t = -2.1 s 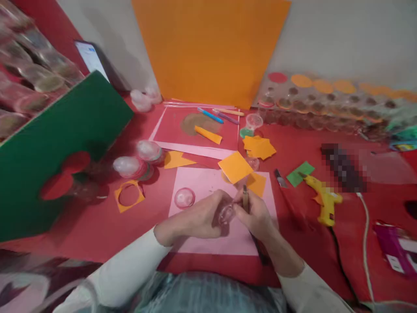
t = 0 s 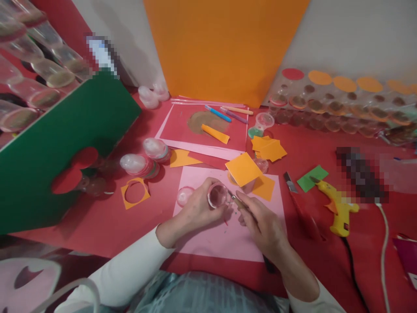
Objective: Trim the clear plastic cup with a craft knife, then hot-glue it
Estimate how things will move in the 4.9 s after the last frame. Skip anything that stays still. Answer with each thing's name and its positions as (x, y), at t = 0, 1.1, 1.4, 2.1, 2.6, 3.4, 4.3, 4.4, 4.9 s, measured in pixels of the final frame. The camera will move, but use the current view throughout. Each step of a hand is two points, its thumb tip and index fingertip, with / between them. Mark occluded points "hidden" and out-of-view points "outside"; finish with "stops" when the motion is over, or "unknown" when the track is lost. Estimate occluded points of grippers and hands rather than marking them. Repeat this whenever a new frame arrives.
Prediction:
small clear plastic cup: (220, 197) (219, 195) (220, 196) (220, 197) (220, 197) (223, 200) (229, 209) stops
craft knife with wooden handle: (240, 204) (237, 200) (237, 201) (238, 202) (239, 203) (245, 203) (254, 201) (253, 201) (250, 202)
left hand: (227, 205)/(222, 190) (225, 200)/(221, 189) (225, 203)/(222, 190) (225, 203)/(221, 191) (225, 203)/(222, 191) (227, 205)/(224, 193) (234, 220)/(234, 201) (234, 220)/(234, 201) (231, 215)/(234, 204)
right hand: (243, 208)/(232, 192) (239, 203)/(228, 192) (240, 204)/(229, 194) (241, 204)/(230, 194) (242, 205)/(231, 195) (238, 205)/(235, 202) (239, 204)/(239, 209) stops

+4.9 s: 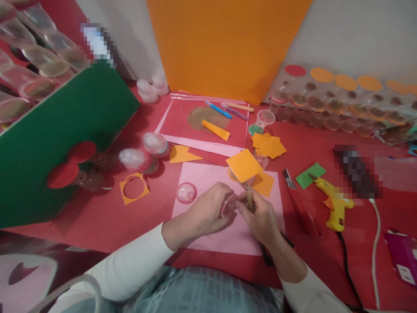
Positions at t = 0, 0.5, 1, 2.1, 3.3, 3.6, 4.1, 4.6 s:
left hand: (231, 211)/(234, 200) (231, 217)/(238, 201) (232, 213)/(237, 195) (230, 212)/(236, 195) (238, 220)/(233, 194) (243, 233)/(232, 197) (246, 240)/(234, 203) (245, 240)/(235, 200)
right hand: (237, 200)/(239, 202) (240, 202)/(244, 207) (239, 200)/(241, 203) (241, 200)/(245, 206) (242, 199)/(243, 202) (241, 199)/(241, 204) (241, 199)/(246, 209) (241, 199)/(243, 204)

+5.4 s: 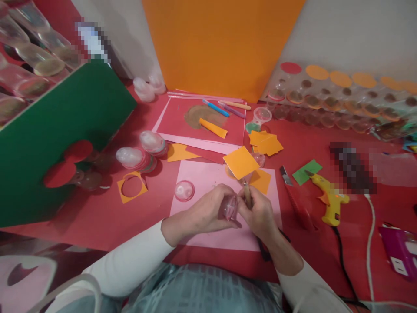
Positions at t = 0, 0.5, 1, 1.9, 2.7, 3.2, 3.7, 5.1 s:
small clear plastic cup: (229, 208) (230, 207) (232, 207) (230, 205) (230, 205) (228, 199) stops
left hand: (241, 230)/(233, 200) (239, 226)/(234, 200) (238, 234)/(238, 195) (237, 215)/(235, 202) (234, 219)/(236, 195) (236, 211)/(233, 192) (236, 208)/(234, 194) (230, 201)/(235, 198)

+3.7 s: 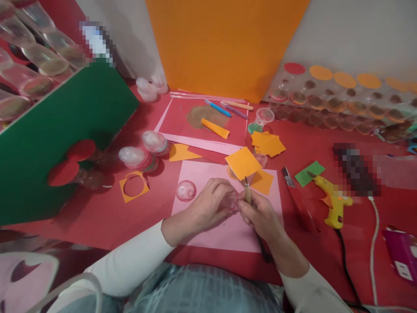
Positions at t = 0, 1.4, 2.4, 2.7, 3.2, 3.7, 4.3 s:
left hand: (238, 209)/(236, 195) (232, 202)/(237, 199) (240, 209)/(236, 195) (240, 212)/(237, 196) (241, 215)/(234, 196) (242, 221)/(238, 199) (242, 219)/(237, 196)

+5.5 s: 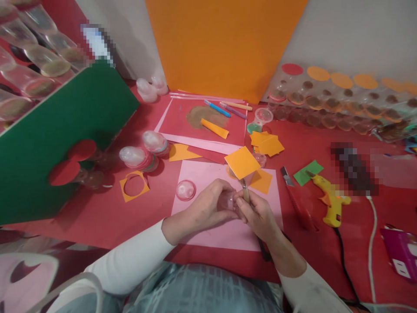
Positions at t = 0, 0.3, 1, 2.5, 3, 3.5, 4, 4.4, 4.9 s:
left hand: (241, 218)/(231, 194) (240, 214)/(230, 195) (233, 208)/(233, 196) (241, 216)/(229, 193) (239, 213)/(228, 193) (238, 210)/(227, 189) (237, 208)/(229, 189) (237, 210)/(230, 191) (240, 214)/(232, 193)

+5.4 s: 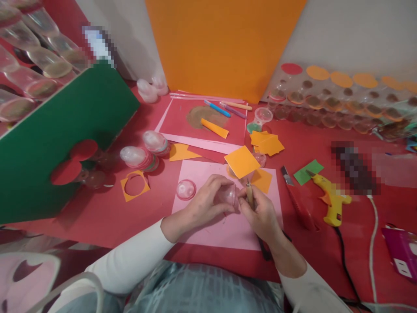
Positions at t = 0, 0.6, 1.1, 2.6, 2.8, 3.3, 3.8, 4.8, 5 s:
small clear plastic cup: (229, 195) (229, 196) (231, 199) (230, 197) (230, 198) (231, 202) (232, 199) (223, 186) (224, 187)
craft knife with wooden handle: (250, 195) (248, 194) (251, 191) (249, 190) (252, 191) (249, 192) (253, 193) (233, 197) (232, 198)
left hand: (237, 210)/(232, 187) (234, 208)/(236, 190) (232, 207)/(239, 192) (237, 208)/(235, 190) (239, 210)/(234, 189) (239, 213)/(237, 193) (238, 208)/(238, 191) (229, 199)/(225, 177) (226, 197)/(227, 180)
right hand: (241, 198)/(241, 202) (239, 195)/(239, 202) (236, 197)/(241, 201) (238, 197)/(239, 202) (239, 199)/(240, 201) (238, 198)/(238, 201) (242, 195)/(236, 192) (236, 202)/(226, 189) (235, 203)/(225, 191)

